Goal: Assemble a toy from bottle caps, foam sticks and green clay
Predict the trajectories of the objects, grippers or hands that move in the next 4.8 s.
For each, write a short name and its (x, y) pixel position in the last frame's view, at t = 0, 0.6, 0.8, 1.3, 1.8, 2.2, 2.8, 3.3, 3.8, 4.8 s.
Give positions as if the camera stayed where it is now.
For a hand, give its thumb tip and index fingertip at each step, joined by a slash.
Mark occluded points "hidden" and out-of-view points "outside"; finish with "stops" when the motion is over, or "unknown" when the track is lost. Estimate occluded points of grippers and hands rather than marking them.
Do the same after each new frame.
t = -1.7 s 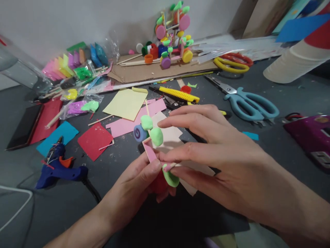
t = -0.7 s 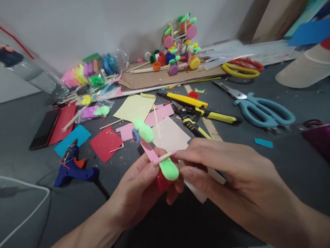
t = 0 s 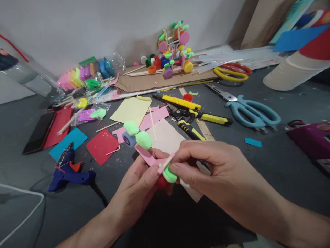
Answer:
left hand: (160, 163)/(171, 164) (161, 158)/(170, 161) (163, 159)/(171, 160) (161, 160)/(173, 159) (161, 158)/(174, 161) (154, 154)/(173, 167) (159, 157)/(177, 175) (160, 159)/(177, 174) (162, 158)/(179, 168) (158, 161)/(174, 168)
right hand: (167, 160)/(169, 178) (172, 156)/(170, 176) (170, 160)/(174, 178) (168, 162)/(171, 173) (172, 161)/(173, 173) (171, 175)/(166, 166) (173, 166)/(169, 175) (174, 164)/(168, 179) (170, 172)/(166, 176) (180, 179)/(175, 175)

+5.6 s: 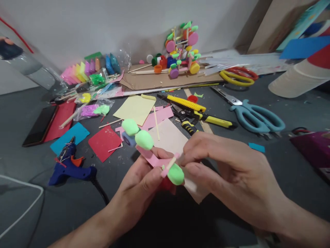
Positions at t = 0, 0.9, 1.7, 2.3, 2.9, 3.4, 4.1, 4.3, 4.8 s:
bottle cap and green clay toy: (155, 159) (157, 170) (158, 162) (160, 164) (160, 164) (160, 164) (171, 184) (167, 188) (170, 187)
left hand: (162, 164)/(173, 162) (170, 174)/(180, 165) (173, 170)/(178, 180) (177, 171)/(176, 182) (176, 171)/(179, 182) (161, 161)/(183, 175) (167, 165)/(192, 198) (174, 171)/(173, 222) (169, 162)/(176, 228)
right hand: (182, 161)/(185, 173) (178, 166)/(182, 174) (177, 182)/(173, 173) (180, 181)/(178, 183) (179, 187)/(174, 181) (188, 163)/(179, 156) (180, 179)/(167, 165) (179, 182)/(165, 176) (177, 182)/(164, 181)

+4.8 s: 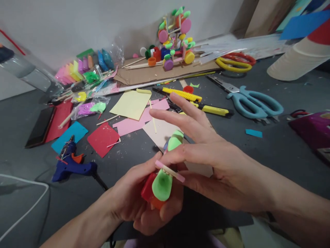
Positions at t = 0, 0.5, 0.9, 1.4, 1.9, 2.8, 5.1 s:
bottle cap and green clay toy: (165, 174) (164, 175) (162, 173) (162, 161) (159, 159) (161, 162) (156, 160)
left hand: (163, 151)/(172, 211) (164, 157)/(170, 216) (163, 151)/(184, 187) (161, 149)/(178, 166) (164, 156)/(179, 170) (161, 156)/(182, 180) (157, 151)/(176, 172)
right hand: (171, 168)/(158, 168) (170, 177)/(156, 171) (173, 168)/(156, 157) (173, 163)/(166, 162) (170, 158)/(165, 160) (169, 162)/(163, 159) (171, 198)/(165, 170)

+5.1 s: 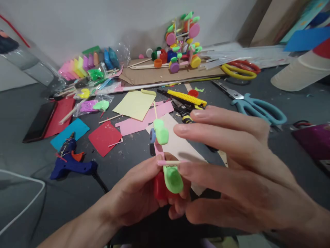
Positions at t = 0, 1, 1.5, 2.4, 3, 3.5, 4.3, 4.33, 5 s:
bottle cap and green clay toy: (164, 163) (162, 153) (146, 154) (166, 169) (160, 176) (160, 177) (160, 170) (160, 171) (157, 170)
left hand: (166, 154)/(184, 178) (160, 145)/(184, 160) (160, 142)/(172, 125) unknown
right hand: (179, 205)/(175, 175) (175, 215)/(177, 141) (162, 165)/(166, 149) (185, 174)/(178, 153) (175, 182)/(169, 158) (174, 180)/(170, 158) (172, 170)/(169, 153) (172, 170)/(168, 153) (170, 174)/(166, 157)

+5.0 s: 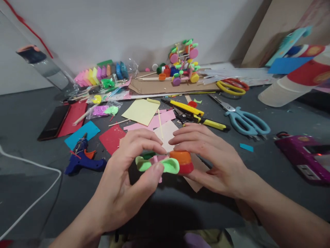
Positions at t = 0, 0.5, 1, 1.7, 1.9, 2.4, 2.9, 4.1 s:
bottle cap and green clay toy: (165, 163) (162, 166) (163, 161) (172, 165) (165, 170) (160, 176) (155, 180) (158, 162)
yellow utility knife: (184, 107) (184, 107) (184, 107) (184, 107) (184, 107) (184, 107) (184, 107) (206, 98)
left hand: (155, 160)/(166, 157) (160, 160)/(169, 165) (162, 173)/(165, 142) (174, 169)/(171, 159) (172, 167)/(160, 162) (167, 173)/(153, 163) (165, 173)/(160, 153) (156, 150)/(160, 144)
right hand: (175, 168)/(172, 154) (174, 171)/(169, 157) (174, 168)/(174, 154) (187, 167)/(181, 152) (200, 129)/(194, 128) (192, 136)/(199, 135) (210, 120)/(214, 115) (223, 97)/(213, 105)

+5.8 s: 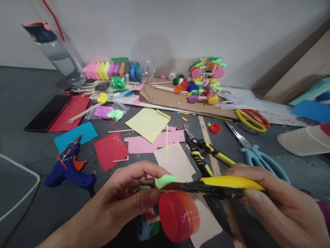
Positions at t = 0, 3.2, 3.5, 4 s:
bottle cap and green clay toy: (166, 210) (170, 214) (171, 214) (173, 219)
yellow utility knife: hidden (224, 186) (230, 156) (219, 147)
left hand: (164, 191)/(171, 184) (167, 193)/(171, 187) (168, 192)/(171, 189) (176, 201)/(173, 196)

